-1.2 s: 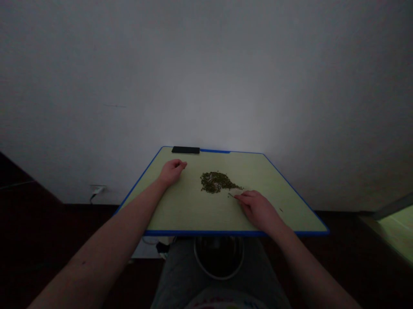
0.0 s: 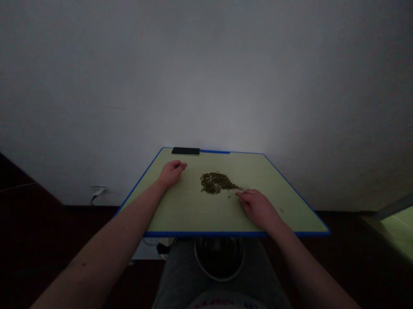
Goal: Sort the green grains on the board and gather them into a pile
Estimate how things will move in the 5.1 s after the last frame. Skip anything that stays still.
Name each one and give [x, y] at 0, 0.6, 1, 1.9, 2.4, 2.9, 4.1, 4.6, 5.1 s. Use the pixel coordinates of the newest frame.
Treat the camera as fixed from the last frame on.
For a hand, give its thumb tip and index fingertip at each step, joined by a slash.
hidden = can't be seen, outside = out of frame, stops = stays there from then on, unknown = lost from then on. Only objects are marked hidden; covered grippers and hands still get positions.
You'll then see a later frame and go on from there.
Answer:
clear plastic protractor: [234, 194] [233, 192] [236, 196] [232, 193] [227, 192] [230, 197] [226, 191] [226, 192] [226, 199]
right hand: [241, 199]/[233, 195] [240, 197]/[232, 192] [245, 200]/[236, 196] [237, 199]/[230, 194] [231, 197]/[224, 194] [238, 201]/[229, 199] [232, 196]/[224, 193] [233, 197]/[224, 195] [234, 202]/[226, 200]

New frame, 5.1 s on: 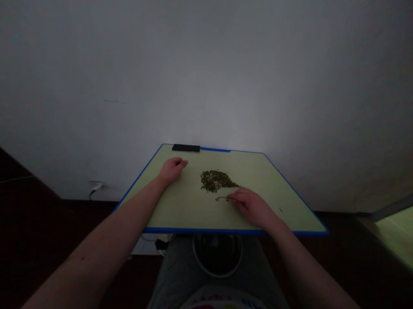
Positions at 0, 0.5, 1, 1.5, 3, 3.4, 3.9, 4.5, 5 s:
clear plastic protractor: [226, 197] [222, 191] [215, 191] [212, 187] [221, 194] [209, 196] [209, 201] [213, 199] [213, 197]
left hand: [187, 162]/[184, 168] [187, 162]/[184, 168] [187, 161]/[184, 168] [187, 162]/[184, 168] [187, 161]/[184, 168] [188, 162]/[184, 168] [185, 161]/[183, 164] [189, 158]/[189, 153] [191, 157]/[190, 151]
right hand: [234, 201]/[226, 199] [228, 196]/[221, 192] [220, 194]/[214, 193] [215, 190]/[210, 187] [227, 193]/[223, 187] [214, 192]/[207, 188] [213, 195]/[204, 192] [218, 195]/[211, 190] [219, 194]/[212, 189]

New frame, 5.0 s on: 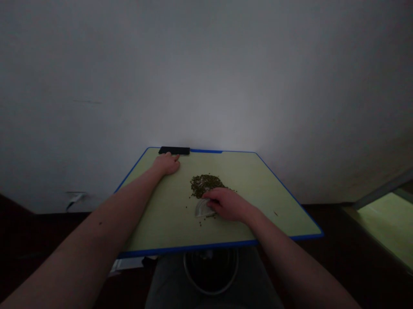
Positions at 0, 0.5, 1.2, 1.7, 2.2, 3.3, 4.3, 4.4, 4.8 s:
left hand: [178, 161]/[178, 155] [180, 161]/[178, 155] [179, 160]/[178, 155] [179, 160]/[172, 149] [174, 161]/[172, 156] [164, 163]/[158, 153] [159, 169]/[155, 167] [159, 169]/[156, 166] [161, 167]/[157, 164]
right hand: [209, 204]/[202, 199] [219, 204]/[211, 197] [217, 205]/[210, 197] [217, 205]/[210, 198] [217, 205]/[211, 198] [210, 202]/[205, 193] stops

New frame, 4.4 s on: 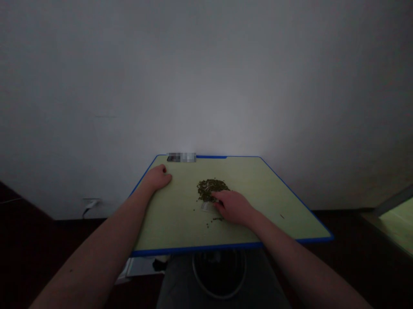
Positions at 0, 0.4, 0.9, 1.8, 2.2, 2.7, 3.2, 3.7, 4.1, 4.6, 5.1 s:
clear plastic protractor: [209, 204] [209, 205] [210, 204] [209, 202] [210, 202] [210, 205] [210, 206] [210, 204] [209, 204] [195, 198] [211, 190]
left hand: [169, 175]/[166, 172] [171, 173]/[167, 171] [172, 175]/[168, 174] [190, 165]/[189, 156] [189, 166]/[186, 155] [168, 172]/[162, 173] [174, 169]/[172, 159] [179, 166]/[179, 156] [175, 169]/[167, 171] [168, 173]/[164, 176] [167, 174]/[164, 177]
right hand: [216, 204]/[212, 196] [217, 204]/[212, 195] [217, 204]/[212, 196] [217, 201]/[213, 195] [217, 202]/[212, 196] [218, 203]/[213, 196] [218, 204]/[213, 196] [218, 203]/[213, 195] [217, 203]/[212, 196] [201, 196]/[202, 195] [217, 193]/[215, 194]

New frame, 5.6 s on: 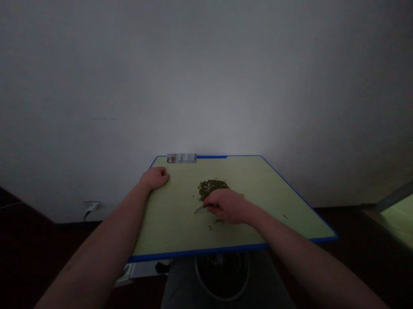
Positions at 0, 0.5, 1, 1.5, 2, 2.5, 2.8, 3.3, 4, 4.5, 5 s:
clear plastic protractor: [203, 209] [208, 203] [195, 181] [183, 181] [174, 210] [189, 222] [200, 222] [219, 209] [226, 219] [229, 231] [233, 237]
left hand: [168, 175]/[164, 178] [168, 175]/[164, 178] [168, 176]/[163, 178] [168, 176]/[163, 178] [167, 175]/[163, 178] [168, 176]/[163, 178] [168, 176]/[164, 179] [168, 178]/[164, 180] [170, 180]/[164, 183] [178, 180]/[173, 182] [178, 181]/[174, 183]
right hand: [209, 209]/[203, 208] [216, 204]/[212, 205] [201, 186]/[198, 181] [188, 184]/[187, 180] [181, 206]/[175, 205] [195, 216]/[186, 219] [206, 214]/[197, 216] [226, 207]/[218, 201] [233, 216]/[223, 209] [236, 228]/[226, 221] [240, 234]/[229, 226]

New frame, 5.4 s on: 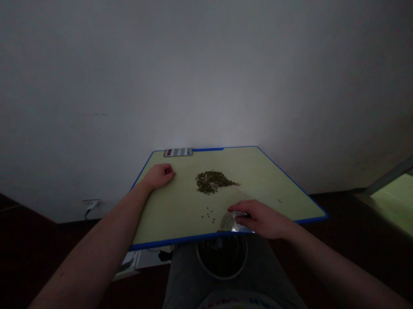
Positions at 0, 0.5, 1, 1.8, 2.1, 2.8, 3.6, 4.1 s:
clear plastic protractor: [232, 221] [236, 209] [198, 206] [213, 219] [216, 221] [222, 222] [216, 222] [220, 221]
right hand: [239, 220]/[228, 211] [241, 207]/[232, 200] [202, 201]/[192, 198] [218, 215]/[208, 211] [222, 217]/[212, 211] [231, 220]/[225, 222] [224, 218]/[213, 212] [228, 219]/[218, 210]

